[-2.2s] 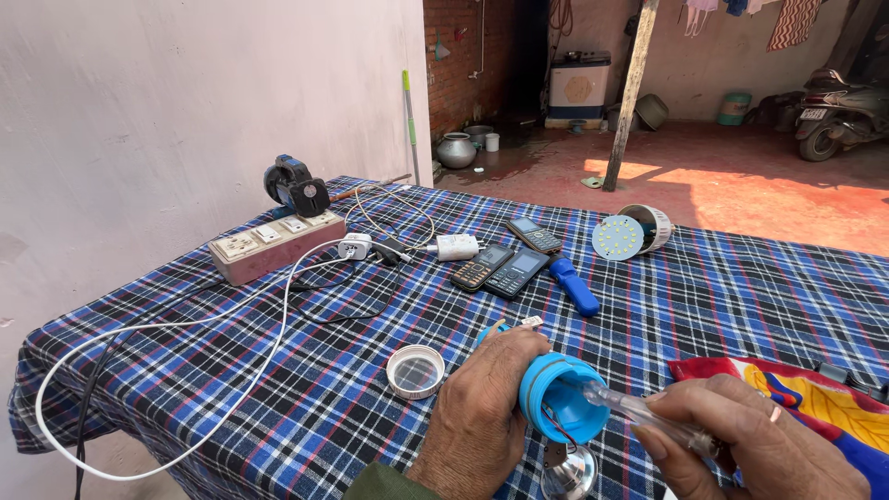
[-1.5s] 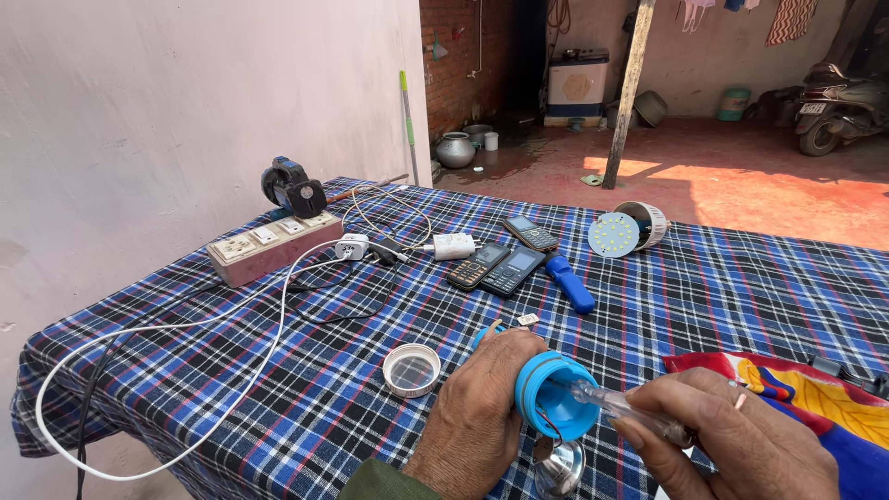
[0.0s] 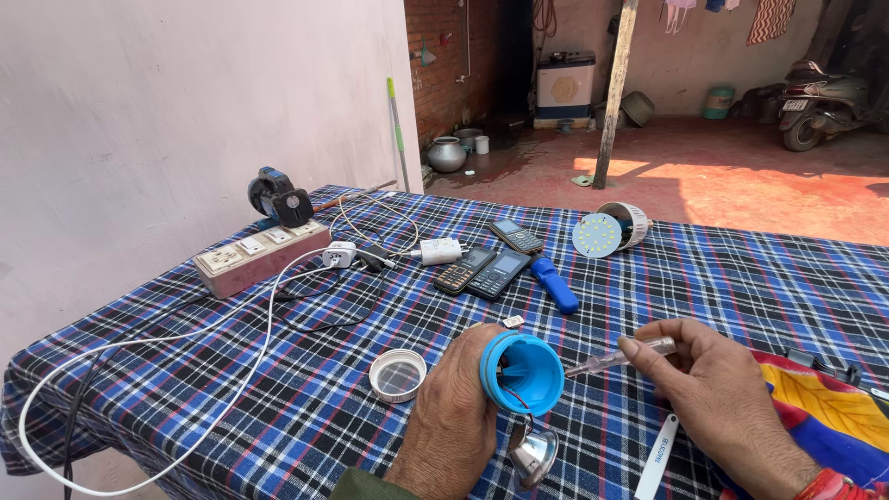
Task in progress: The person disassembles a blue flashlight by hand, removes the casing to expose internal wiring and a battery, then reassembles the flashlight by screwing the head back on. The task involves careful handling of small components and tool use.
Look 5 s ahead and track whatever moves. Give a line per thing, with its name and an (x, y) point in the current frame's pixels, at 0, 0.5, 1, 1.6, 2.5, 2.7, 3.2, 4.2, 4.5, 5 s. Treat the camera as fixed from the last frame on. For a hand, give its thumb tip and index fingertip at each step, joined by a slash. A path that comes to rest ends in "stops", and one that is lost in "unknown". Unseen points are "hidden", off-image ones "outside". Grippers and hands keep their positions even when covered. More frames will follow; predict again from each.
light blue flashlight body: (514, 368) (522, 373) (528, 381) (541, 370) (539, 370) (539, 371) (540, 375) (534, 346) (527, 346) (520, 351)
clear tester screwdriver: (608, 360) (620, 367) (637, 378) stops
silver flashlight reflector: (532, 451) (536, 456) (544, 464) (549, 452) (564, 451) (562, 449) (558, 452) (577, 414) (616, 412) (631, 410)
left hand: (509, 382)/(510, 335) (518, 385)/(521, 340) (520, 384)/(527, 344) (533, 396)/(540, 337) (534, 391)/(550, 335) (532, 392)/(546, 340) (525, 383)/(542, 330) (519, 380)/(528, 329) stops
right hand: (628, 348)/(652, 338) (549, 444)/(549, 330) (557, 443)/(552, 346) (558, 434)/(556, 331) (574, 428)/(566, 334) (573, 430)/(562, 334) (569, 437)/(564, 337) (555, 421)/(592, 352) (585, 408)/(605, 378) (587, 394)/(597, 370)

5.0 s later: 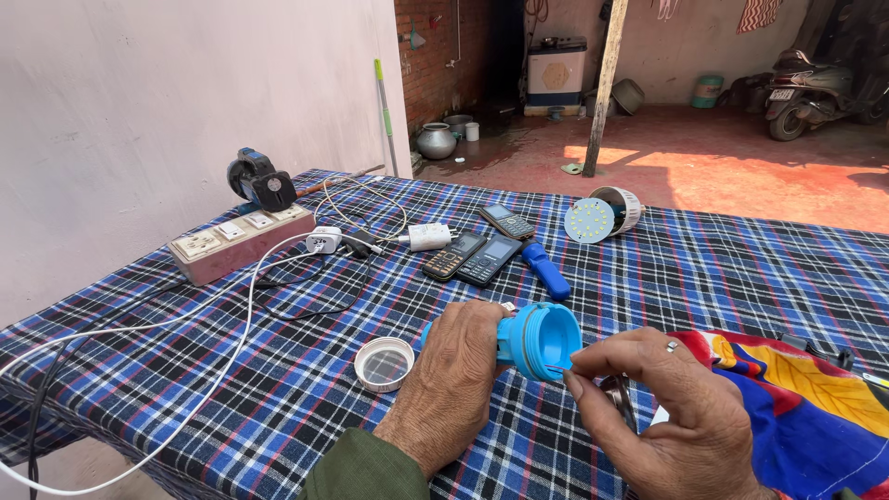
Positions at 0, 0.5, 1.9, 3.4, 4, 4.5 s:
light blue flashlight body: (506, 340) (503, 344) (502, 350) (488, 379) stops
silver flashlight reflector: (620, 401) (625, 394) (577, 351) hidden hidden hidden
left hand: (506, 366)/(510, 315) (484, 360)/(504, 316) (496, 366)/(510, 311) (518, 397)/(503, 360) (535, 408)/(507, 345) (535, 411)/(504, 363)
right hand: (574, 385)/(585, 361) (586, 364)/(589, 341) (566, 387)/(566, 314) (592, 445)/(541, 347) (590, 433)/(551, 336) (587, 351)/(570, 286)

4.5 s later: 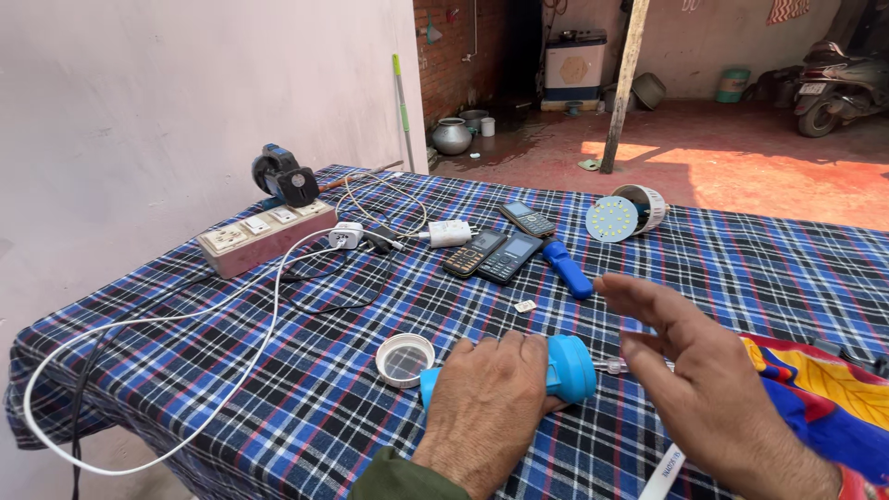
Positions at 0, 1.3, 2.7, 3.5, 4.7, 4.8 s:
white flashlight lens cap: (404, 360) (622, 351) (605, 368) (602, 373) (591, 352) (595, 355)
left hand: (564, 409)/(532, 360) (560, 403)/(533, 356) (557, 411)/(533, 356) (555, 415)/(536, 357) (553, 398)/(535, 335) (553, 398)/(535, 335)
right hand: (620, 351)/(602, 284) (618, 387)/(613, 308) (592, 409)/(599, 290) (596, 416)/(581, 339) (599, 388)/(575, 304) (596, 421)/(573, 312)

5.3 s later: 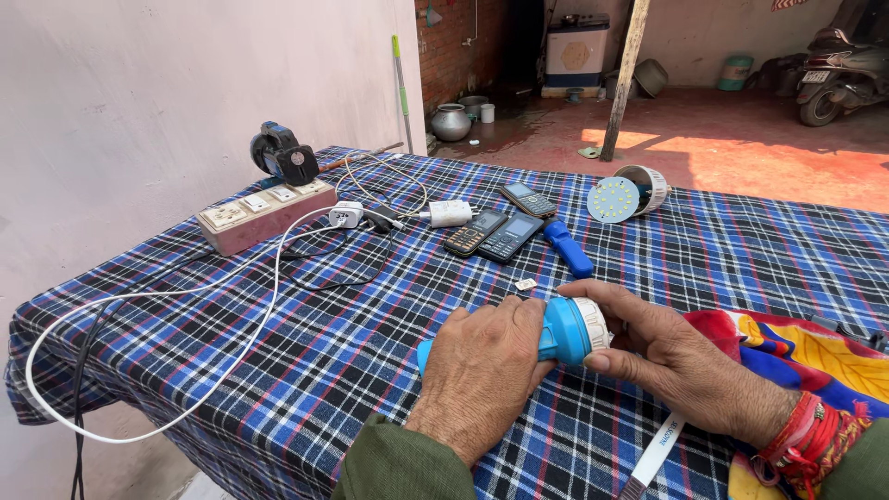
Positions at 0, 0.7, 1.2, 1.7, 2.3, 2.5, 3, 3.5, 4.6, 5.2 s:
left hand: (551, 374)/(534, 315) (549, 360)/(530, 305) (545, 362)/(528, 311) (545, 368)/(531, 313) (545, 368)/(531, 312) (544, 366)/(531, 311) stops
right hand: (588, 359)/(556, 292) (588, 360)/(570, 283) (600, 349)/(583, 273) (581, 328)/(562, 291) (586, 325)/(563, 301) (597, 331)/(573, 277) (591, 323)/(560, 298) (593, 340)/(566, 289) (579, 368)/(563, 281) (585, 373)/(571, 286)

